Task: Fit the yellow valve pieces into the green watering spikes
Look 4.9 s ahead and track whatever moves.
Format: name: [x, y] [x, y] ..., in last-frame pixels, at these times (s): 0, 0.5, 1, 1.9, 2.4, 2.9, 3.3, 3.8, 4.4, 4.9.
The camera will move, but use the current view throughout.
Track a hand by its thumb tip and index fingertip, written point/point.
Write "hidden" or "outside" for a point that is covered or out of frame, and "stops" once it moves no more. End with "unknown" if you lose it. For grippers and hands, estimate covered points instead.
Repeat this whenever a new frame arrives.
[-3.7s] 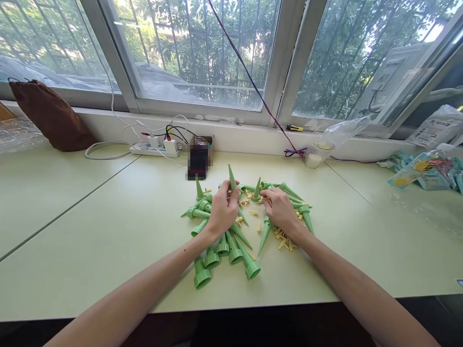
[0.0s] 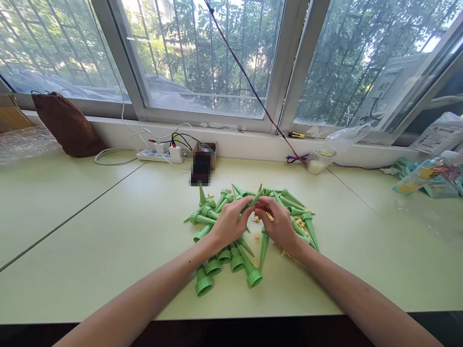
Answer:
green watering spike: [253, 201] [251, 195] [254, 201] [255, 202] [253, 200] [244, 200] [249, 215] [254, 214] [255, 201] [255, 201]
left hand: [253, 207]/[257, 202] [250, 203]/[253, 197] [251, 206]/[256, 199] [252, 208]/[261, 200] [249, 205]/[259, 196] [241, 190]/[241, 200] [252, 202]/[235, 220] [257, 210]/[245, 224] [252, 206]/[254, 206] [253, 207]/[252, 210]
right hand: [259, 208]/[256, 204] [258, 209]/[254, 204] [259, 210]/[255, 210] [261, 206]/[260, 207] [261, 206]/[257, 205] [254, 209]/[251, 207] [262, 214]/[254, 212] [266, 217]/[257, 217] [266, 212]/[258, 211] [266, 210]/[260, 208]

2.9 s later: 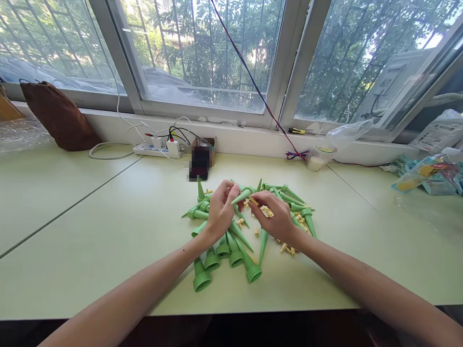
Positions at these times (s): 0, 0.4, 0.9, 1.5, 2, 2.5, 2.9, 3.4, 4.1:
green watering spike: [243, 196] [248, 210] [253, 210] [254, 196] [254, 197] [254, 197] [256, 197] [256, 197] [250, 204]
left hand: [240, 186]/[239, 195] [251, 197]/[234, 216] [256, 205]/[243, 219] [251, 201]/[253, 202] [252, 203]/[251, 206] [252, 203]/[251, 206] [252, 204]/[255, 202] [254, 211]/[255, 200] [254, 210]/[253, 198]
right hand: [253, 205]/[250, 202] [261, 210]/[253, 207] [265, 213]/[256, 213] [265, 208]/[257, 207] [266, 206]/[259, 203] [264, 205]/[260, 204] [265, 205]/[262, 205] [265, 206]/[264, 206] [262, 209]/[256, 211]

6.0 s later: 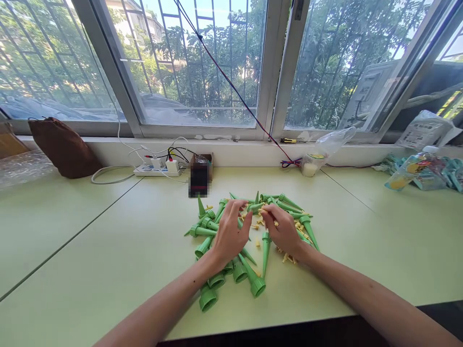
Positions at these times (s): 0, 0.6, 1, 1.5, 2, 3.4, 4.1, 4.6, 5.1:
green watering spike: [254, 208] [253, 211] [255, 218] [253, 217] [256, 217] [257, 211] [256, 211] [256, 217] [256, 220]
yellow valve piece: [261, 211] [260, 214] [261, 215] [262, 219] [263, 219] [263, 220] [263, 213] stops
left hand: [250, 213]/[249, 205] [249, 209]/[251, 206] [254, 214]/[253, 205] [257, 221]/[258, 209] [254, 222]/[260, 210] [260, 225]/[257, 231] [256, 217]/[258, 203] [254, 210]/[250, 220] [259, 217]/[251, 214]
right hand: [264, 212]/[262, 218] [262, 215]/[258, 218] [263, 216]/[259, 218] [263, 217]/[263, 226] [263, 218]/[268, 230] [266, 217]/[268, 227] [265, 212]/[264, 220] [263, 216]/[260, 221] [262, 216]/[260, 220]

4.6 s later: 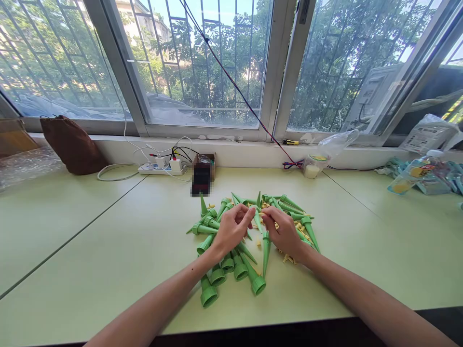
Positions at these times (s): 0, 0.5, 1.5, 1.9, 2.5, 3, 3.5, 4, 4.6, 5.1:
green watering spike: [257, 217] [257, 220] [256, 211] [256, 211] [253, 209] [254, 208] [240, 200] [243, 201] [245, 204] [246, 204]
left hand: [256, 210]/[251, 220] [260, 217]/[252, 213] [256, 218]/[256, 205] [256, 218]/[256, 206] [253, 215]/[254, 202] [252, 215]/[254, 202] [246, 205]/[241, 193] [248, 207]/[244, 197] [250, 209]/[246, 200] [251, 210]/[247, 201]

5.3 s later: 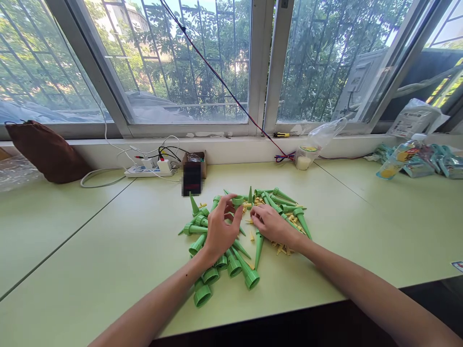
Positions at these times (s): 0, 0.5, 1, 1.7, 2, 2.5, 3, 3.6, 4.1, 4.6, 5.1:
yellow valve piece: hidden hidden [253, 214] [252, 207] [256, 202] [249, 205] [250, 206] [253, 214] hidden hidden hidden
yellow valve piece: hidden hidden hidden [250, 223] [250, 223] [250, 223] [250, 223] [250, 223] [251, 223] [253, 207] [250, 204]
right hand: [254, 216]/[252, 221] [252, 216]/[254, 218] [253, 215]/[254, 216] [255, 208]/[252, 212] [257, 205]/[255, 210] [254, 207]/[250, 210] [254, 208]/[249, 209] [255, 216]/[252, 220] [252, 221]/[252, 223] [255, 207]/[254, 211] [254, 207]/[248, 206]

